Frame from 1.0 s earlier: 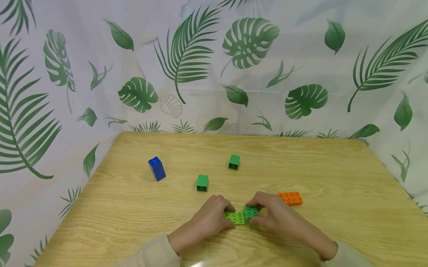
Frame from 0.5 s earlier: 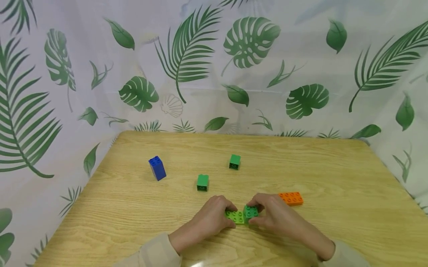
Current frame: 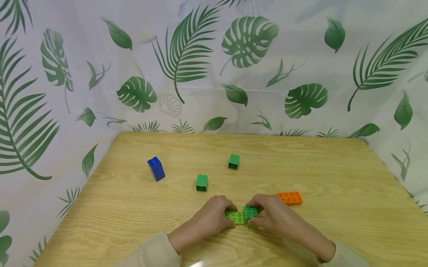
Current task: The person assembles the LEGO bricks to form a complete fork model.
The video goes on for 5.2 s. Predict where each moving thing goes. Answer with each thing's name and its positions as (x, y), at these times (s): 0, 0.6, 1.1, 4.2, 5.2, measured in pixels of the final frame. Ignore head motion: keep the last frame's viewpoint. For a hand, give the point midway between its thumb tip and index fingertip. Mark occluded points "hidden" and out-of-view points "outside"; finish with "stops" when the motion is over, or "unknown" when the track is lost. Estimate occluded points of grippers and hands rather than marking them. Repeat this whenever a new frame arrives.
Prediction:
green square LEGO brick: (234, 162) (234, 162) (234, 162) (239, 177) (245, 192)
right hand: (254, 209) (254, 208) (256, 196) (247, 171) (252, 182)

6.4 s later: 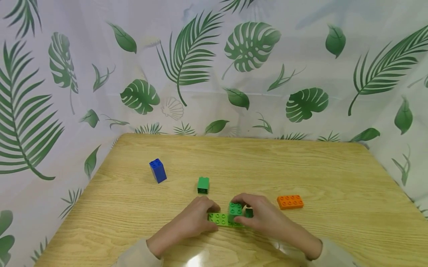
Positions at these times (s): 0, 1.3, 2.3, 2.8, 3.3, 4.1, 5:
left hand: (229, 212) (230, 213) (230, 213) (230, 214) (230, 213) (230, 213) (213, 177)

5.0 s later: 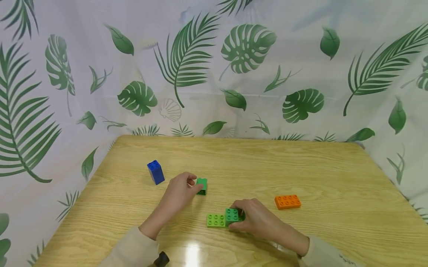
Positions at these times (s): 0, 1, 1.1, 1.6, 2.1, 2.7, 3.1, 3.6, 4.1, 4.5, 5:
green square LEGO brick: (202, 186) (201, 186) (200, 186) (202, 187) (209, 191) (211, 208) (213, 214) stops

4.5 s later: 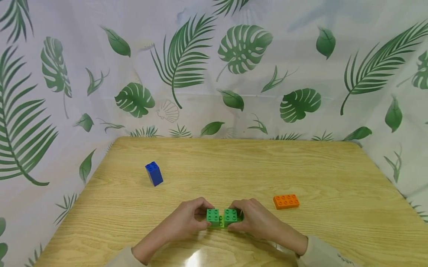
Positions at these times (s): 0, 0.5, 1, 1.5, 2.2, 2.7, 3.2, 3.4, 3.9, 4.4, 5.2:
right hand: (236, 213) (236, 213) (236, 214) (236, 214) (235, 214) (236, 214) (237, 213) (240, 211) (266, 194) (290, 190) (287, 195)

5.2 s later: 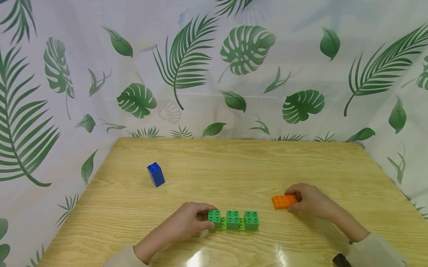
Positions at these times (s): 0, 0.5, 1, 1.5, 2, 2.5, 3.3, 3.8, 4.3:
flat orange LEGO brick: (285, 201) (263, 199) (243, 198) (232, 198) stops
left hand: (227, 211) (227, 211) (227, 211) (227, 211) (227, 211) (227, 212) (227, 212) (233, 215) (235, 217)
right hand: (290, 197) (271, 196) (250, 195) (241, 194) (240, 191) (249, 188) (251, 204) (250, 216) (248, 218)

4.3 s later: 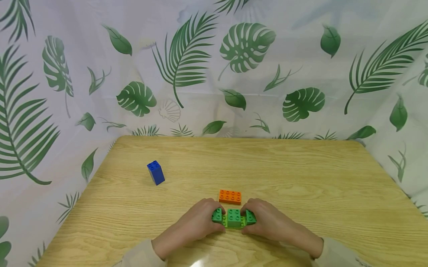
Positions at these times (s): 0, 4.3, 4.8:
long lime green LEGO plate: (225, 221) (224, 194) (223, 193)
green square LEGO brick: (251, 217) (245, 191) (243, 190)
green square LEGO brick: (234, 217) (232, 191) (231, 190)
green square LEGO brick: (217, 216) (219, 189) (218, 188)
left hand: (234, 215) (236, 192) (235, 192)

